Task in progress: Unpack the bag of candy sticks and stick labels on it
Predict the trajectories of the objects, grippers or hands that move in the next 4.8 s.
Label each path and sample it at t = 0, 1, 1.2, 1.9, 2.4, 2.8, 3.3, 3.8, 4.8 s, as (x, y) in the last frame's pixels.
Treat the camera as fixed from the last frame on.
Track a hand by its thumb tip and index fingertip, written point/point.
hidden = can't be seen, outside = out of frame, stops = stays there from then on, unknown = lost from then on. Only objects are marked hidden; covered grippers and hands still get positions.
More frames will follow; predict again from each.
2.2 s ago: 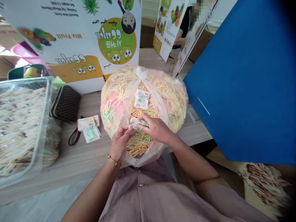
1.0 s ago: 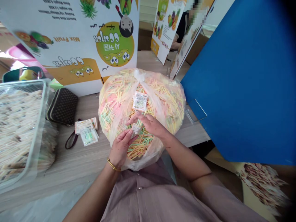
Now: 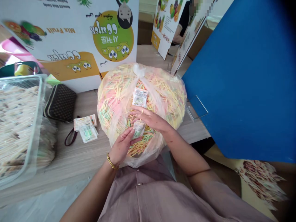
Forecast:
small printed candy packet: (138, 129) (137, 127) (137, 130) (81, 124) (85, 131) (87, 132) (90, 134) stops
small printed candy packet: (140, 97) (140, 97) (140, 97) (140, 97) (140, 97) (140, 97) (140, 98) (130, 126) (121, 137)
left hand: (136, 130)/(139, 126) (139, 136)/(139, 127) (140, 137)/(140, 127) (86, 131)/(87, 130) (86, 132)/(77, 132) unknown
right hand: (135, 114)/(128, 112) (134, 118)/(129, 120) (135, 116)/(128, 119) (139, 114)/(139, 118) (148, 103)/(149, 105) (144, 100)/(147, 102) (148, 98)/(147, 103) (135, 124)/(138, 129) (142, 131)/(140, 130)

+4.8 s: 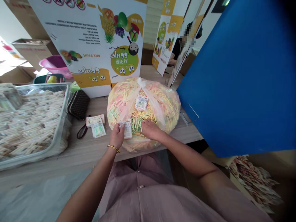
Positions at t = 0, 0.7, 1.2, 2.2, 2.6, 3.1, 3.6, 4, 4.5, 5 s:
small printed candy packet: (126, 129) (129, 121) (125, 121) (130, 120) (133, 119) (134, 120) (135, 118) (137, 117) (139, 119) (139, 119)
bunch of candy sticks: hidden hidden hidden hidden (146, 112) (144, 111) (144, 110) (141, 119) (144, 108) (140, 113)
left hand: (126, 124)/(125, 125) (128, 119)/(128, 119) (124, 119)/(125, 119) (130, 120)/(130, 119) (131, 119)/(133, 120) (132, 119)/(133, 120) (134, 119)/(135, 122) (136, 120)/(135, 122) (136, 121)/(138, 121) (136, 120)/(138, 121)
right hand: (142, 128)/(141, 127) (147, 116)/(144, 115) (134, 127)/(134, 123) (141, 120)/(142, 117) (142, 110)/(142, 110) (141, 109)/(142, 111) (141, 111)/(140, 112) (137, 121)/(138, 118) (152, 92)/(149, 106) (142, 99)/(137, 113)

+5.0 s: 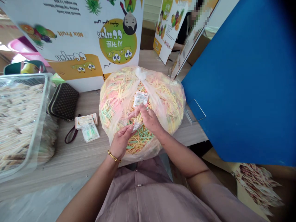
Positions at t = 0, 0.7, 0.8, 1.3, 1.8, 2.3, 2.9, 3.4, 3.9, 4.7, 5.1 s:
small printed candy packet: (137, 125) (137, 124) (136, 125) (136, 126) (121, 128) (89, 132) stops
small printed candy packet: (141, 100) (141, 100) (141, 100) (141, 100) (141, 100) (141, 100) (141, 100) (142, 101) (130, 129) (125, 127) (124, 125)
bunch of candy sticks: (139, 118) (138, 118) (136, 127) (136, 129) hidden hidden hidden hidden hidden hidden hidden
left hand: (134, 126)/(137, 125) (134, 125)/(135, 124) (134, 125)/(135, 125) (135, 127)/(136, 126) (123, 130)/(122, 127) (90, 132)/(84, 133) (90, 131)/(87, 136) (123, 120)/(125, 116) (134, 126)/(131, 123) (124, 126)/(125, 124) (124, 125)/(124, 123)
right hand: (142, 102)/(135, 117) (136, 108)/(128, 112) (136, 109)/(128, 115) (135, 114)/(131, 110) (136, 117)/(136, 119) (140, 115)/(140, 119) (145, 106)/(148, 107) (146, 107)/(148, 112) (148, 129)/(153, 124) (151, 122)/(150, 123) (143, 128)/(140, 126)

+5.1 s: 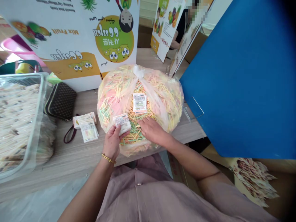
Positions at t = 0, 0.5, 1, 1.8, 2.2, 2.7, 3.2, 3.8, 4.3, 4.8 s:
small printed candy packet: (122, 124) (122, 123) (129, 126) (130, 123) (133, 123) (135, 124) (134, 123) (133, 127) (126, 125) (128, 126)
bunch of candy sticks: hidden hidden (145, 111) (138, 123) (140, 119) (137, 119) hidden hidden hidden hidden
left hand: (122, 124)/(123, 122) (121, 123)/(123, 122) (127, 125)/(128, 125) (131, 127)/(130, 129) (130, 128)/(132, 126) (131, 128)/(134, 126) (132, 126)/(134, 125) (128, 127)/(130, 126) (125, 125)/(128, 123) (129, 128)/(131, 127)
right hand: (141, 126)/(139, 125) (140, 116)/(139, 117) (138, 112)/(139, 111) (135, 124)/(134, 121) (143, 104)/(143, 118) (137, 103)/(137, 120) (132, 111)/(125, 116) (140, 119)/(140, 122) (138, 124)/(141, 126) (143, 119)/(142, 121)

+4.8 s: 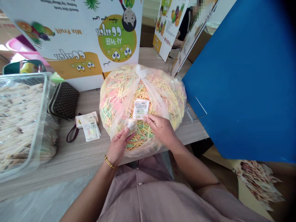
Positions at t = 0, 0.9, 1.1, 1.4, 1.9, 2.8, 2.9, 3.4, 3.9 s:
small printed candy packet: (130, 126) (129, 126) (126, 122) (130, 123) (134, 125) (138, 128) (138, 127) (141, 130) (136, 129)
left hand: (131, 128)/(133, 127) (134, 127)/(133, 124) (130, 126)/(130, 123) (132, 127)/(133, 126) (132, 130)/(136, 127) (136, 131)/(141, 128) (136, 130)/(141, 129) (138, 131)/(144, 131) (133, 129)/(137, 126)
right hand: (145, 120)/(144, 122) (136, 122)/(135, 123) (134, 128)/(132, 129) (131, 129)/(132, 130) (146, 112)/(146, 109) (140, 112)/(139, 116) (138, 113)/(138, 117) (143, 109)/(143, 113) (137, 120)/(133, 115)

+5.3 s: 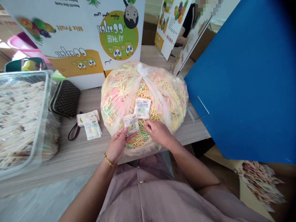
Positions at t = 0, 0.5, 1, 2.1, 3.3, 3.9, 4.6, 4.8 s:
small printed candy packet: (131, 124) (134, 127) (137, 127) (137, 126) (136, 128) (89, 131) (91, 125) (92, 122)
left hand: (129, 127)/(133, 124) (135, 131)/(136, 127) (137, 132)/(138, 128) (140, 132)/(141, 127) (137, 132)/(139, 127) (90, 132)/(89, 132) (97, 133)/(98, 130) (98, 130)/(98, 128)
right hand: (145, 125)/(146, 129) (146, 119)/(140, 117) (146, 121)/(141, 123) (139, 116)/(131, 117) (135, 124)/(133, 117) (141, 117)/(141, 118) (141, 118)/(141, 120) (147, 115)/(148, 118)

